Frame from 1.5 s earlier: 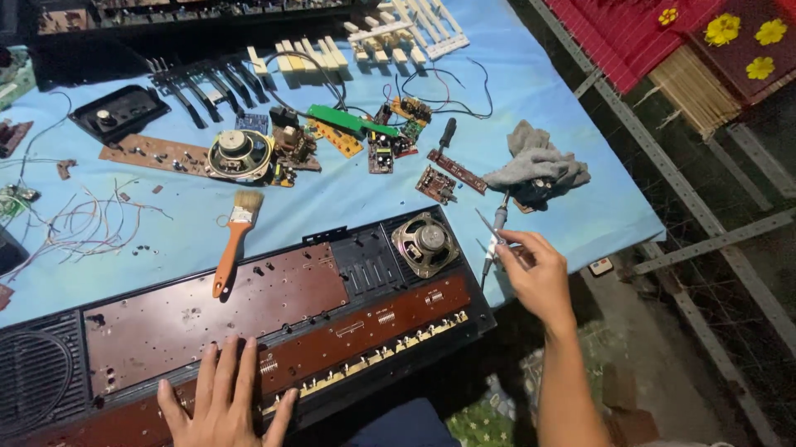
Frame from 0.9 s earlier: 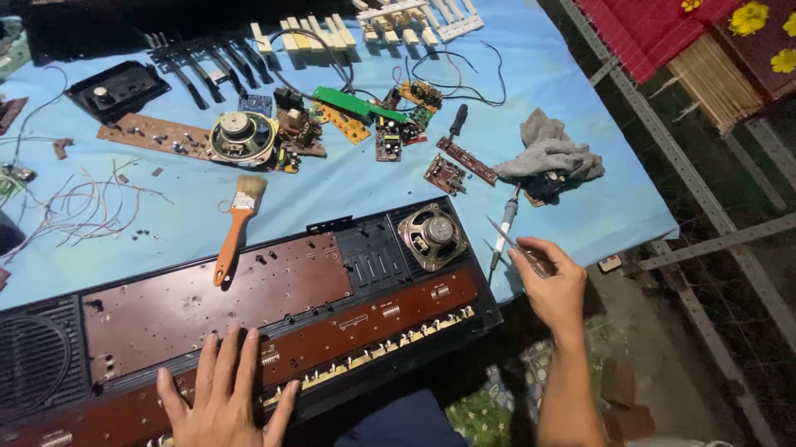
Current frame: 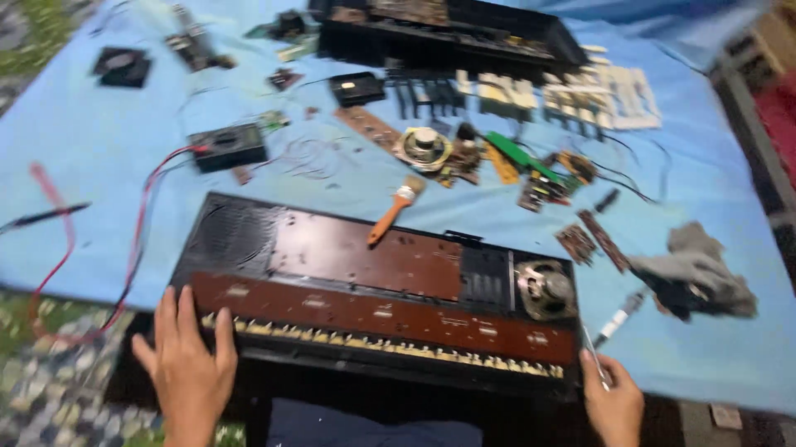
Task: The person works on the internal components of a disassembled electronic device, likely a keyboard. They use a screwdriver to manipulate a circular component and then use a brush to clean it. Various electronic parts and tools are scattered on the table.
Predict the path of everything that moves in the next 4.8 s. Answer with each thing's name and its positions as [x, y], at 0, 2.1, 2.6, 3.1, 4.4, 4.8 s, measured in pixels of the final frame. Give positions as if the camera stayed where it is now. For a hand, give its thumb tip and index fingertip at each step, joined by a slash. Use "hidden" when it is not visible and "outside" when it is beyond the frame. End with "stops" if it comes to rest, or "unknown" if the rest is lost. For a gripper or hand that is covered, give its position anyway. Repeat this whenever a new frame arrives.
metal tweezers: [596, 360] [636, 349] [634, 352] [628, 323] hidden hidden
black keyboard casing with brown circuit boards: [373, 296] [408, 281] [403, 285] [404, 293] [364, 285] [364, 285]
round metal-framed speaker: [423, 148] [423, 148] [423, 148] [423, 148] [399, 181] [348, 243]
right hand: [588, 358]/[594, 362] [610, 352]/[608, 353] [609, 356]/[610, 357] [614, 326]/[615, 328] [389, 189]/[385, 161] [342, 260]/[329, 218]

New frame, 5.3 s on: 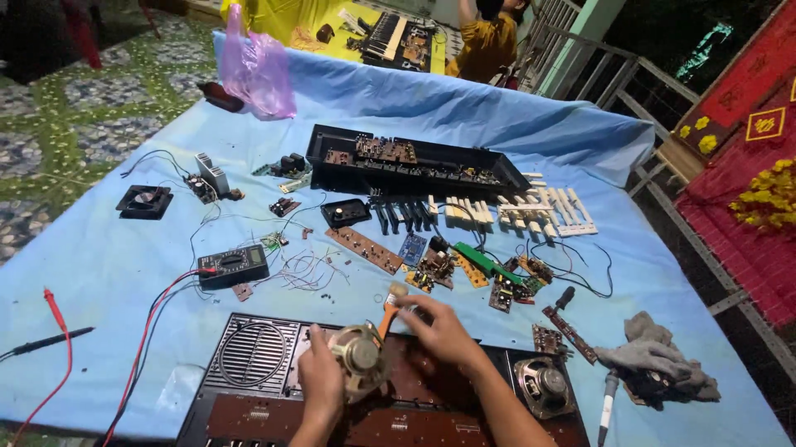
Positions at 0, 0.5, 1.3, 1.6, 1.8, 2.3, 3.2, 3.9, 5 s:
round metal-framed speaker: [354, 360] [341, 305] [377, 261] [384, 266] [382, 265] [388, 272] [384, 269] [387, 265] [368, 258]
orange-handled paintbrush: [388, 314] [382, 322] [467, 257] [435, 258] [433, 256] [432, 256] [431, 268] [420, 271] [425, 255]
left hand: [314, 330]/[350, 349] [299, 286]/[326, 295] [331, 241]/[358, 252] [346, 244]/[369, 262] [341, 245]/[363, 258] [358, 246]/[376, 265] [352, 242]/[370, 261] [354, 243]/[373, 265] [334, 237]/[360, 244]
right hand: [400, 316]/[395, 305] [402, 324]/[386, 300] [453, 257]/[457, 255] [427, 257]/[417, 255] [428, 255]/[420, 253] [417, 262]/[412, 259] [424, 267]/[416, 270] [383, 286]/[400, 276] [444, 251]/[420, 249]

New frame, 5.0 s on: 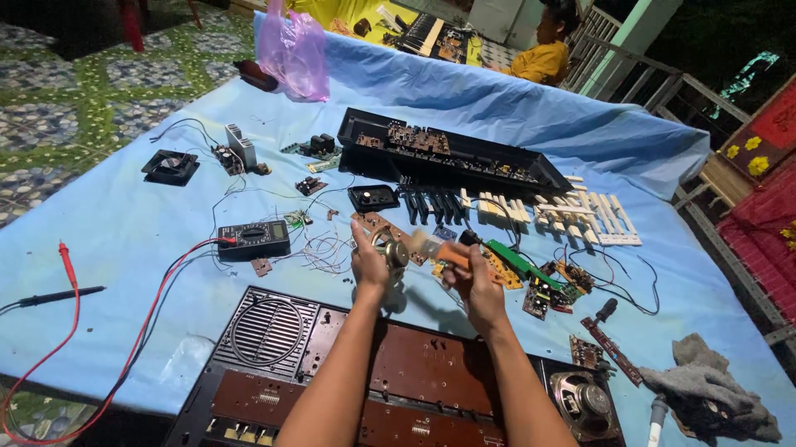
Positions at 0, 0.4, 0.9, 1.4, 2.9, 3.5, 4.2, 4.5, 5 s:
round metal-framed speaker: [391, 251] [390, 250] [400, 253] [400, 252] [399, 268] [406, 261] [423, 263] [421, 263] [429, 267]
orange-handled paintbrush: [450, 255] [453, 261] [488, 264] [449, 280] [456, 277] hidden hidden hidden [485, 260]
left hand: [358, 223]/[383, 236] [367, 206]/[393, 220] [363, 217]/[409, 221] [355, 211]/[403, 217] [356, 229]/[370, 247] [373, 208]/[393, 221] [401, 222]/[443, 241] [392, 225]/[436, 242] [404, 223]/[445, 249]
right hand: [477, 246]/[448, 244] [468, 252]/[454, 255] [484, 253]/[481, 254] [450, 276]/[449, 280] [460, 270]/[455, 274] [432, 267]/[428, 243] [445, 286]/[432, 249] [444, 292]/[431, 252] [523, 231]/[487, 248]

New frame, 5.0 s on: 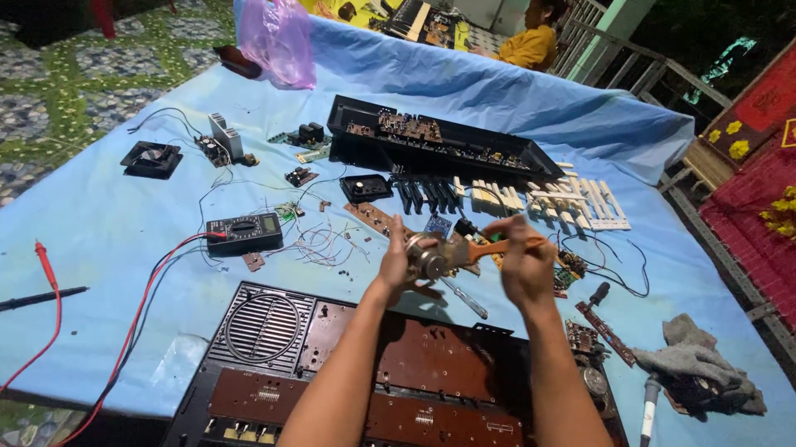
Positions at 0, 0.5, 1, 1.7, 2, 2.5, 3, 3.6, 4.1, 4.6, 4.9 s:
round metal-framed speaker: [425, 257] [430, 254] [413, 247] [421, 247] [415, 239] [420, 240] [425, 271] [432, 269] [429, 255] [426, 259] [426, 262]
orange-handled paintbrush: [483, 248] [478, 244] [447, 269] [479, 245] [488, 247] hidden hidden hidden hidden hidden hidden
left hand: [400, 213]/[441, 239] [416, 214]/[423, 225] [410, 204]/[414, 216] [401, 206]/[411, 220] [382, 201]/[427, 209] [394, 212]/[425, 220] [406, 238]/[417, 252] [414, 231]/[418, 251] [392, 219]/[432, 216] [384, 219]/[426, 224] [389, 226]/[419, 232]
right hand: [520, 219]/[484, 237] [511, 213]/[482, 235] [455, 270]/[453, 275] [499, 227]/[485, 239] [513, 227]/[496, 243] [421, 262]/[434, 236] [435, 255]/[429, 249] [458, 255]/[449, 248] [457, 243]/[451, 238] [451, 242]/[448, 239] [446, 247]/[448, 243]

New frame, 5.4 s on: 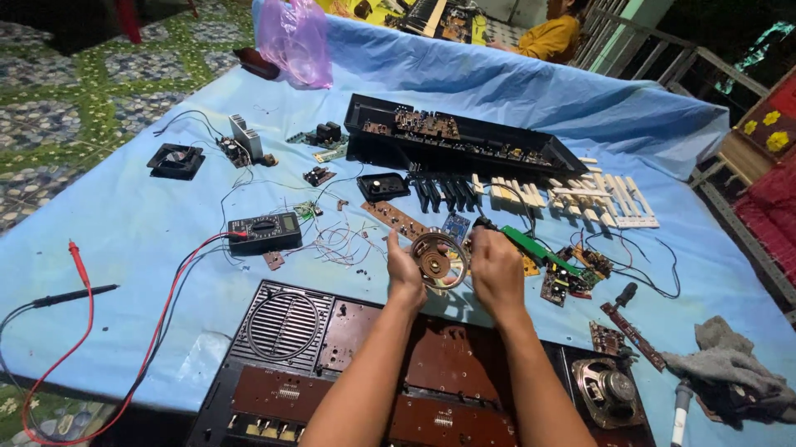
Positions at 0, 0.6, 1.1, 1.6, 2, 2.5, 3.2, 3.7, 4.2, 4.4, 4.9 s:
round metal-framed speaker: [439, 261] [435, 257] [428, 254] [424, 251] [423, 251] [426, 251] [426, 252] [431, 251] [439, 255] [437, 254] [441, 261]
orange-handled paintbrush: hidden [464, 252] [476, 247] [476, 253] [470, 258] [479, 250] [469, 269] [476, 262] [493, 237] [477, 236] [467, 248]
left hand: [387, 231]/[425, 237] [391, 217]/[432, 231] [380, 219]/[419, 231] [377, 217]/[417, 228] [376, 214]/[419, 225] [381, 214]/[423, 226] [380, 213]/[416, 223] [388, 211]/[423, 226] [394, 219]/[412, 226] [393, 216]/[426, 230] [400, 214]/[428, 231]
right hand: [472, 242]/[470, 247] [451, 246]/[451, 244] [457, 245]/[455, 241] [465, 237]/[463, 251] [458, 245]/[454, 258] [473, 235]/[470, 247] [465, 260]/[464, 268] [469, 250]/[467, 262] [484, 226]/[483, 236] [470, 228]/[472, 230] [460, 239]/[460, 245]

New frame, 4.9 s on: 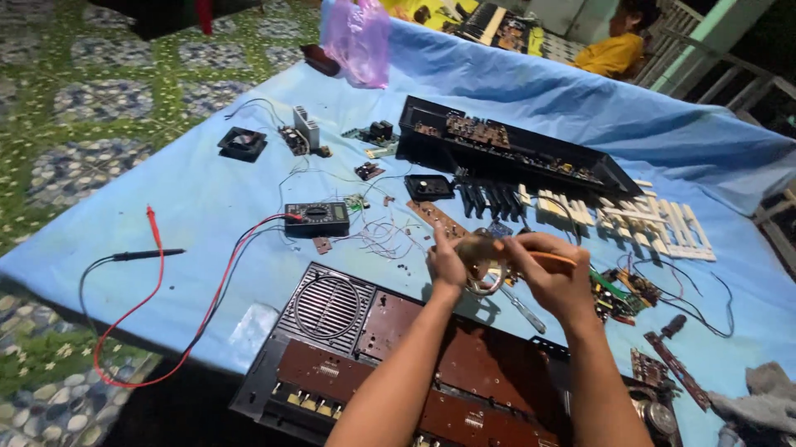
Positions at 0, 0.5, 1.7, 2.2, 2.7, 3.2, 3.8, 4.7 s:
orange-handled paintbrush: [512, 252] [514, 256] [514, 264] [515, 268] [535, 264] [525, 264] [531, 267] [498, 253]
left hand: [446, 212]/[469, 233] [447, 215]/[475, 236] [437, 216]/[472, 236] [441, 216]/[476, 236] [436, 214]/[472, 233] [431, 214]/[464, 233] [426, 217]/[463, 232] [425, 217]/[462, 232]
right hand: [507, 242]/[506, 248] [508, 242]/[503, 249] [513, 251]/[509, 258] [514, 253]/[508, 261] [537, 246]/[531, 252] [517, 250]/[517, 258] [530, 249]/[524, 261] [496, 243]/[490, 247]

